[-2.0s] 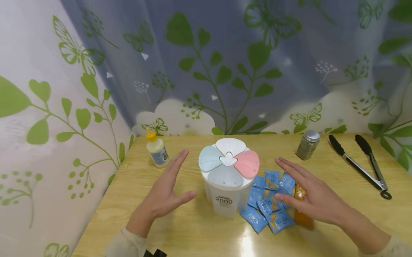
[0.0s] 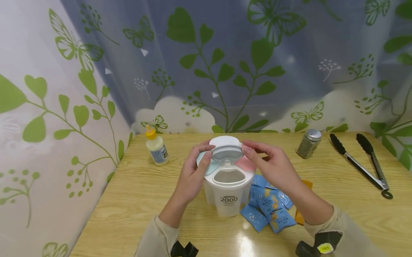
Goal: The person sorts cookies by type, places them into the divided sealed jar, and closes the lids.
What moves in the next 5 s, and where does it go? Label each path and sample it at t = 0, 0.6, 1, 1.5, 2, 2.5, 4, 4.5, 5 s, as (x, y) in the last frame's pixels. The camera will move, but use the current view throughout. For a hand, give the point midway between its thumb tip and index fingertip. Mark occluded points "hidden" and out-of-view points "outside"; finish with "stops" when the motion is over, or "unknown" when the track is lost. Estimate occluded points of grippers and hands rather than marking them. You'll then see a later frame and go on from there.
orange cookie packet: (307, 185) (307, 185) (307, 185) (307, 185) (302, 187) (304, 186) (266, 162) (233, 155) (216, 162)
right hand: (241, 146) (265, 155) (284, 168) (299, 178) (298, 182) (302, 176) (286, 154) (258, 148) (239, 154)

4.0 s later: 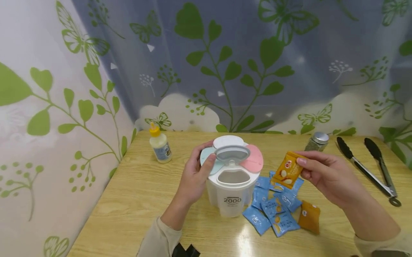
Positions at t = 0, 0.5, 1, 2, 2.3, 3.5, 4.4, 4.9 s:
orange cookie packet: (289, 170) (256, 162) (232, 166) hidden hidden hidden hidden hidden
orange cookie packet: (310, 216) (310, 216) (310, 216) (310, 216) (310, 216) (309, 217) (308, 215) (310, 203)
right hand: (293, 157) (265, 149) (244, 155) (275, 175) (287, 182) (299, 204) (304, 196) (308, 186)

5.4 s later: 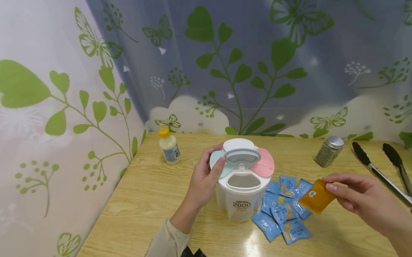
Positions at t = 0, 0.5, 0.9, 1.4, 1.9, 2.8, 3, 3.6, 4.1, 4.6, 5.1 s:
orange cookie packet: (317, 197) (294, 179) (266, 170) (250, 173) hidden hidden hidden hidden hidden hidden hidden
left hand: (223, 151) (223, 151) (223, 151) (222, 151) (222, 151) (230, 161) (231, 162) (231, 163) (224, 157) stops
right hand: (321, 181) (303, 163) (277, 154) (258, 159) (258, 157) (252, 162) (252, 164) (253, 163) (256, 157) (263, 160) (255, 164)

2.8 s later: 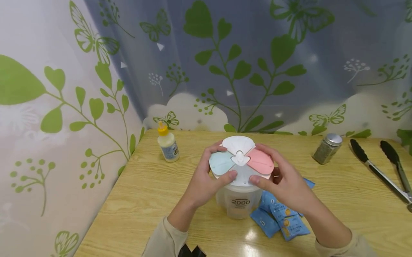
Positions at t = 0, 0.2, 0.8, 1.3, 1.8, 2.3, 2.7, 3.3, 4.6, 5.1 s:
left hand: (229, 159) (230, 160) (230, 160) (223, 155) (228, 156) (225, 156) (230, 163) (225, 155) stops
right hand: (251, 159) (251, 161) (252, 160) (255, 155) (262, 157) (254, 162) (253, 162) (255, 151) (289, 170) (295, 176)

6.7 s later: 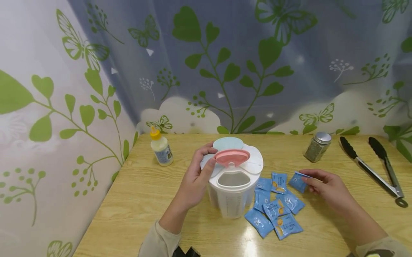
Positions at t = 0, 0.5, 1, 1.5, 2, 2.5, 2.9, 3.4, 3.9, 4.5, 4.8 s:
blue cookie packet: (299, 182) (298, 179) (292, 181) (280, 179) (257, 169) (236, 170) (236, 174) hidden hidden hidden hidden
right hand: (295, 172) (295, 171) (291, 172) (280, 169) (261, 160) (243, 163) (247, 165) (266, 167) (280, 168) stops

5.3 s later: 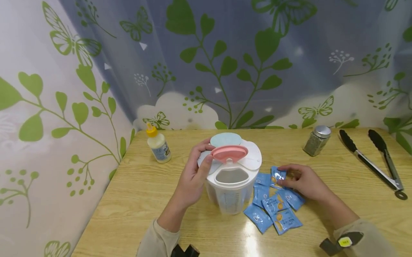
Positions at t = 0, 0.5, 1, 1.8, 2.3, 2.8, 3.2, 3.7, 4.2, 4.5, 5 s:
blue cookie packet: (278, 177) (279, 178) (279, 172) (268, 167) (244, 165) (228, 171) (235, 172) hidden hidden hidden hidden
right hand: (274, 173) (275, 170) (279, 162) (274, 157) (254, 157) (245, 167) (248, 165) (251, 166) (268, 167) (272, 175) (280, 179)

